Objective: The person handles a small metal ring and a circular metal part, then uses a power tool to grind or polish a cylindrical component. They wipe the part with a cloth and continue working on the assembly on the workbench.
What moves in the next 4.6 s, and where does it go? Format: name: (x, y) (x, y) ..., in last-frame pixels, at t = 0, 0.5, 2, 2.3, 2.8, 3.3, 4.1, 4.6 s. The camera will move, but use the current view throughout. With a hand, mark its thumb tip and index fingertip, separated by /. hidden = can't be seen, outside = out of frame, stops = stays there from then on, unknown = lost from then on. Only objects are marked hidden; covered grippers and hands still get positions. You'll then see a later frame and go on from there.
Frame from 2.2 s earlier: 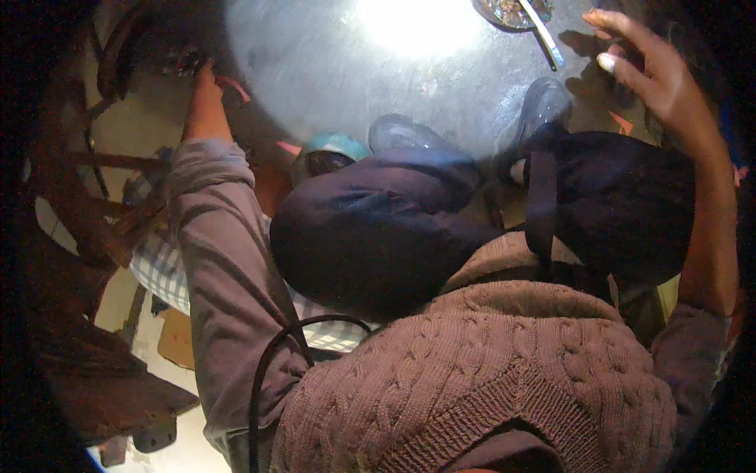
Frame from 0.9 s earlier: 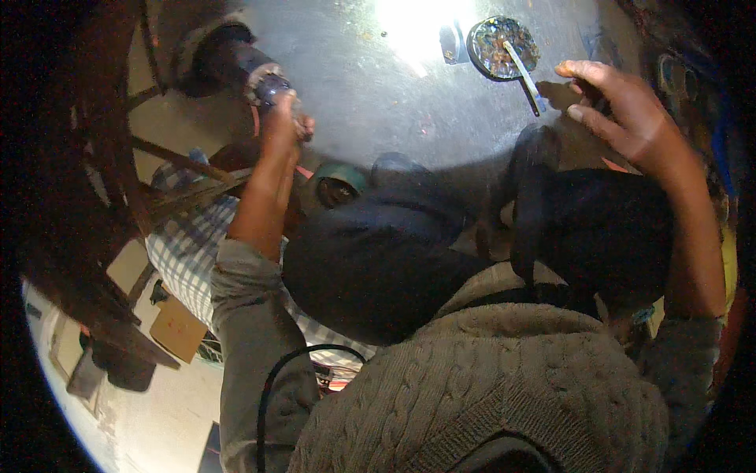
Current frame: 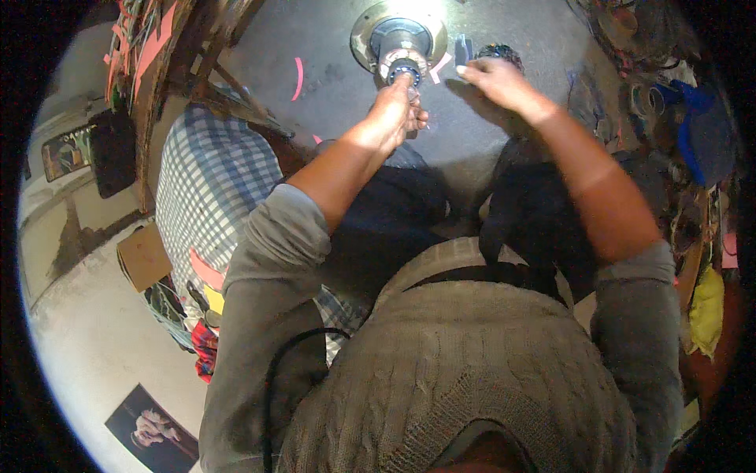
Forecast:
metal motor rotor with shaft and round flange: (402, 50) (430, 69) (431, 72) (435, 67) (428, 64) (439, 65) (421, 60) (420, 60)
left hand: (406, 73)/(417, 93) (477, 153)/(469, 164) (371, 29)/(372, 41) (374, 29)/(375, 45) (379, 25)/(375, 39) (384, 28)/(382, 37) (375, 36)/(372, 42) (373, 30)/(372, 38)
right hand: (457, 71)/(465, 76) (446, 77)/(440, 91) (459, 63)/(479, 62) (457, 54)/(477, 39) (450, 95)/(443, 40) (463, 59)/(476, 60) (463, 73)/(476, 41) (445, 86)/(428, 43)

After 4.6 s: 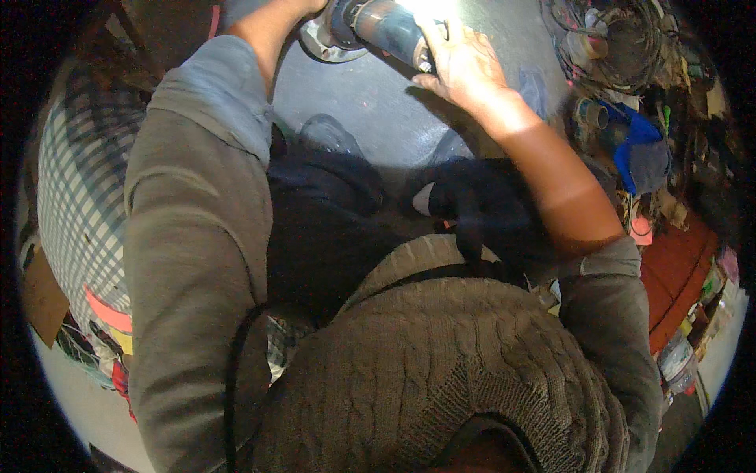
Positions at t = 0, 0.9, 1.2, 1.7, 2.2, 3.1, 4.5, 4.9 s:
metal motor rotor with shaft and round flange: (385, 28) (396, 20) (399, 14) (420, 22) (421, 21) (404, 22) (414, 45) (412, 46)
left hand: outside (320, 1)/(311, 6) outside/(319, 1) outside outside outside outside outside
right hand: (424, 68)/(426, 15) (480, 9)/(485, 5) (444, 34)/outside (459, 45)/(474, 11) (459, 49)/(475, 11) (430, 43)/(451, 4) (451, 104)/(477, 74) (449, 103)/(476, 68)

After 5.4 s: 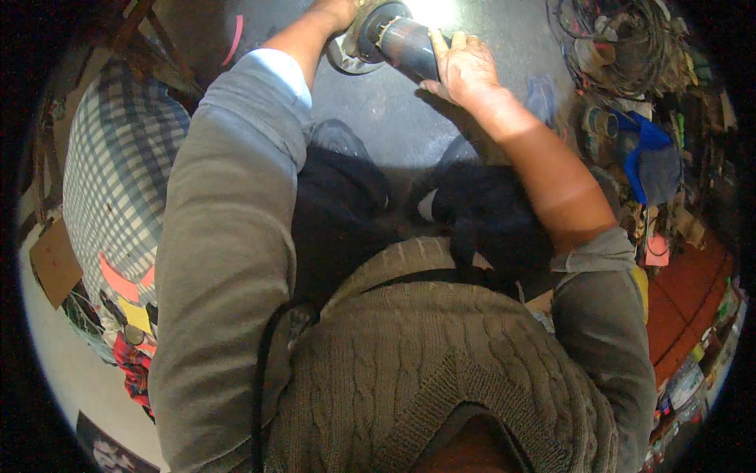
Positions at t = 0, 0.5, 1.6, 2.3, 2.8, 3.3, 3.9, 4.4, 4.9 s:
metal motor rotor with shaft and round flange: (399, 44) (409, 50) (406, 36) (384, 25) (357, 30) (361, 29) (372, 32) (391, 21) (388, 17)
left hand: (363, 4)/(350, 9) (364, 5)/(347, 11) (342, 5)/(326, 16) (324, 22)/(315, 21) (333, 30)/(321, 33) outside/(376, 1) outside outside outside/(380, 6)
right hand: (431, 78)/(439, 31) (446, 37)/(460, 22) (528, 42)/(519, 56) (461, 13)/(461, 16) (431, 0)/outside (418, 13)/outside (464, 40)/(466, 23) (460, 81)/(485, 44) (467, 77)/(466, 33)

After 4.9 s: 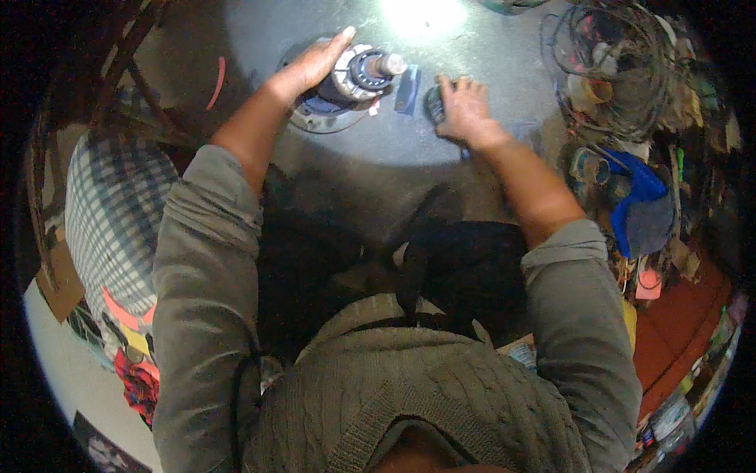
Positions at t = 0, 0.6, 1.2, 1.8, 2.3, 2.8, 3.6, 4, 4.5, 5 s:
metal motor rotor with shaft and round flange: (346, 83) (329, 89) (329, 89) (329, 89) (329, 89) (339, 76) (347, 81) (397, 89) (421, 109) (423, 129)
small round grease tin with a stick: (443, 108) (529, 43) (530, 72) stops
round teal metal motor end cover: hidden (252, 194) (257, 183) (261, 165) (329, 173) (431, 138) (433, 132) stops
left hand: (351, 32)/(353, 52) (291, 47)/(286, 46) (234, 186)/(225, 187) (231, 180)/(223, 178) (281, 138)/(272, 135) (300, 73)/(285, 68) (289, 73)/(278, 64) (328, 68)/(320, 63) (343, 97)/(342, 112) (359, 153)/(359, 156)
right hand: (446, 124)/(447, 75) (516, 52)/(533, 22) (468, 99)/(473, 72) (405, 175)/(407, 142) (380, 167)/(397, 143) (458, 156)/(457, 152) (414, 78)/(424, 81) (488, 95)/(485, 107) (513, 91)/(508, 107) (490, 69)/(490, 87)

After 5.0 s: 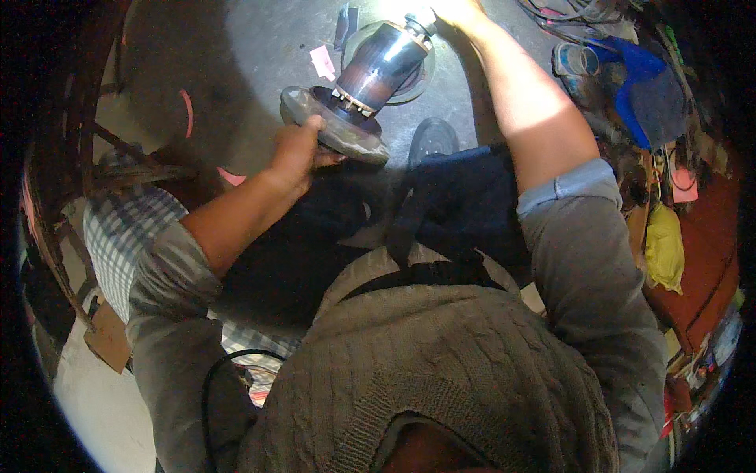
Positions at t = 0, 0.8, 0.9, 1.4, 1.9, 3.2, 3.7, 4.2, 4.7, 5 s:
metal motor rotor with shaft and round flange: (374, 73) (381, 77) (379, 78) (381, 83) (377, 80) (337, 84) (351, 74) (333, 55) (358, 60) (344, 51)
round teal metal motor end cover: (404, 73) (404, 73) (404, 73) (404, 73) (404, 73) (419, 85) (476, 86) (460, 61) stops
left hand: (322, 119)/(329, 122) (314, 115)/(322, 120) (315, 116)/(321, 122) (313, 108)/(308, 124) (313, 101)/(286, 96) (307, 102)/(318, 109) (312, 66)/(318, 86) (302, 43)/(291, 28) (330, 57)/(330, 35) (353, 26)/(352, 2)
right hand: outside/(433, 13) (423, 7)/(432, 23) (425, 8)/(433, 25) (434, 17)/(442, 34) (446, 21)/(455, 37) (453, 69)/(459, 63) (509, 71)/(518, 70) (476, 56)/(477, 35) (555, 246)/(556, 247) (505, 280)/(504, 279)

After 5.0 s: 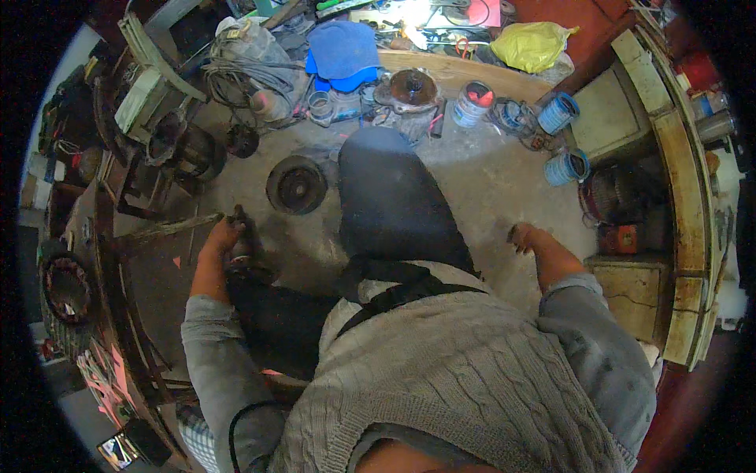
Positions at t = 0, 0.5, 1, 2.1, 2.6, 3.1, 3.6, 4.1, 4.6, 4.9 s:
metal motor rotor with shaft and round flange: (242, 246) (239, 233) hidden (248, 224) (248, 224) (248, 224) (248, 224) (248, 224) (256, 217) (243, 231)
metal hammer with black grip: hidden hidden hidden hidden hidden hidden hidden hidden (502, 14) (534, 57)
left hand: (241, 231)/(231, 220) (242, 207)/(228, 195) (256, 190)/(235, 177) (343, 112)/(338, 123) (344, 111)/(340, 123) (347, 114)/(343, 125) (369, 97)/(365, 106) (378, 90)/(361, 93) (263, 176)/(251, 183) (230, 204)/(217, 213)
right hand: (508, 241)/(510, 241) (476, 174)/(473, 170) (490, 179)/(490, 177) (495, 56)/(490, 55) (492, 51)/(493, 51) (406, 31)/(406, 30) (389, 35)/(388, 35) (435, 55)/(431, 50) (508, 30)/(513, 31) (509, 40)/(515, 50)

